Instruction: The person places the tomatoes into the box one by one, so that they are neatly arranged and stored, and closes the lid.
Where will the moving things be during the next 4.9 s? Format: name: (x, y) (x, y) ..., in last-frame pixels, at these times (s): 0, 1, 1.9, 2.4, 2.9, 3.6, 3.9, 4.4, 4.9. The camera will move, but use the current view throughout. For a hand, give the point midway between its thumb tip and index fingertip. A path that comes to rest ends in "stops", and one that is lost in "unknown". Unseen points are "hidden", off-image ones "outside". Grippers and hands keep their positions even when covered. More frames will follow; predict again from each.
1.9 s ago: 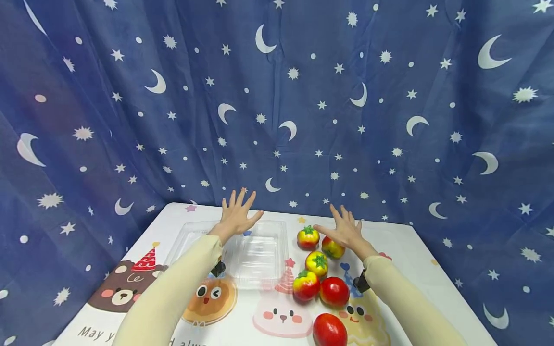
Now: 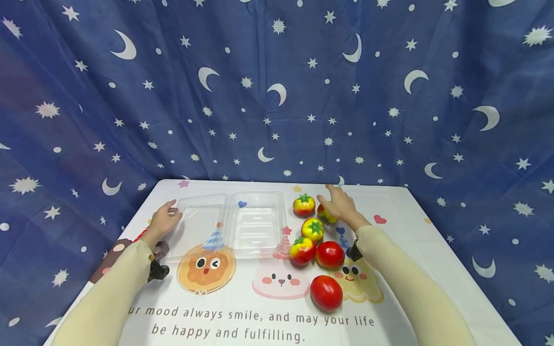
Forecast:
red and yellow tomato: (304, 206) (304, 206) (299, 205) (294, 187) (256, 201) (247, 207) stops
right hand: (322, 191) (309, 192) (301, 200) (295, 182) (256, 196) (248, 202) (248, 201) (257, 198) (297, 190)

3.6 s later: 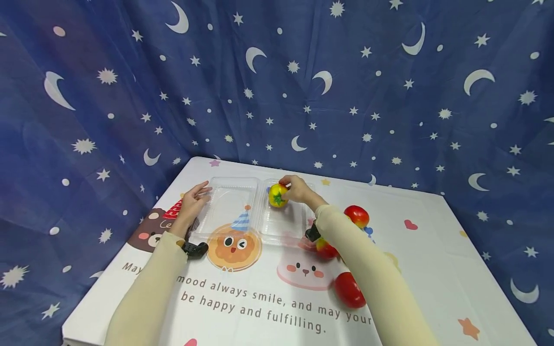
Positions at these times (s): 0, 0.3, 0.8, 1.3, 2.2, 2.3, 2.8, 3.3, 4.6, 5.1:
red and yellow tomato: (356, 216) (356, 216) (356, 216) (356, 216) (362, 212) (362, 210) (359, 206) (351, 194) (307, 189) (300, 194)
right hand: (280, 190) (279, 189) (289, 187) (331, 185) (357, 204) (357, 205) (357, 202) (349, 191) (306, 185) (299, 189)

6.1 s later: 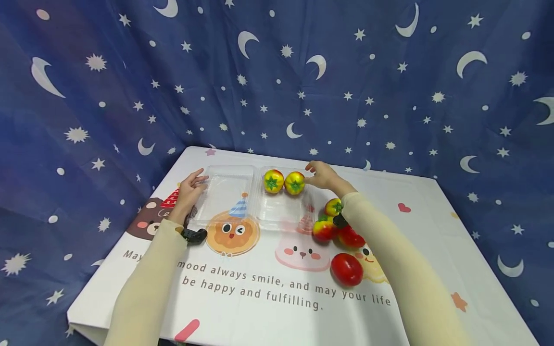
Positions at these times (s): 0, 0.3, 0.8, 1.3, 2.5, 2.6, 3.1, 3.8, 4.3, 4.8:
red and yellow tomato: (333, 209) (333, 209) (333, 209) (335, 208) (293, 184) (289, 185) (281, 192) (274, 196) stops
right hand: (304, 175) (319, 184) (334, 201) (331, 200) (291, 177) (287, 178) (278, 185) (271, 191) (269, 192) (276, 188)

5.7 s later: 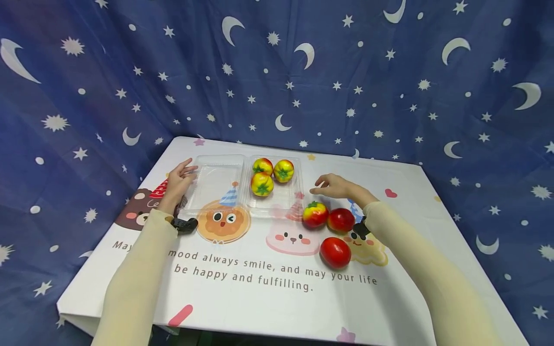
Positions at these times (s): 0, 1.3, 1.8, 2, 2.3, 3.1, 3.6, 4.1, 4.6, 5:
red and yellow tomato: (315, 215) (318, 201) (318, 177) (312, 174) (297, 173) (284, 186) stops
right hand: (312, 190) (318, 190) (317, 169) (312, 166) (297, 166) (280, 181) (288, 179) (312, 186) (334, 210) (336, 211)

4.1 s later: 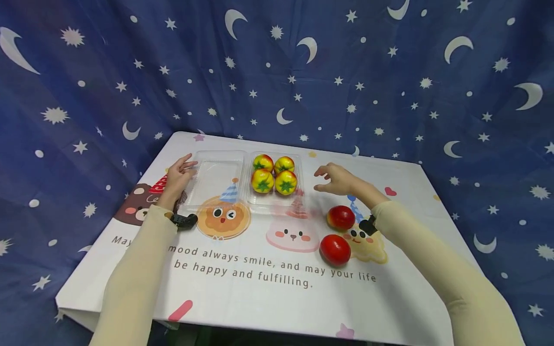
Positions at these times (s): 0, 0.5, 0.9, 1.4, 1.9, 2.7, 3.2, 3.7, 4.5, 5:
red and yellow tomato: (340, 218) (343, 218) (342, 211) (341, 203) (341, 198) (304, 174) (268, 180) (264, 192) stops
right hand: (313, 184) (335, 208) (336, 209) (338, 203) (338, 197) (301, 174) (267, 180) (263, 192) (276, 191) (309, 224)

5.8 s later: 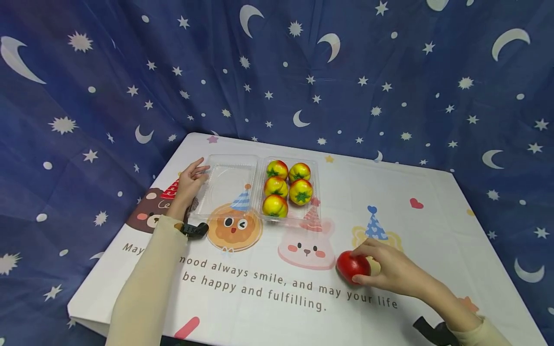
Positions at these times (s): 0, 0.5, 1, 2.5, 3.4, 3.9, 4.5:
red and yellow tomato: (353, 267) (354, 256) (348, 242) (299, 207) stops
right hand: (350, 270) (349, 260) (345, 240) (302, 204) (320, 170) (316, 178) (316, 179)

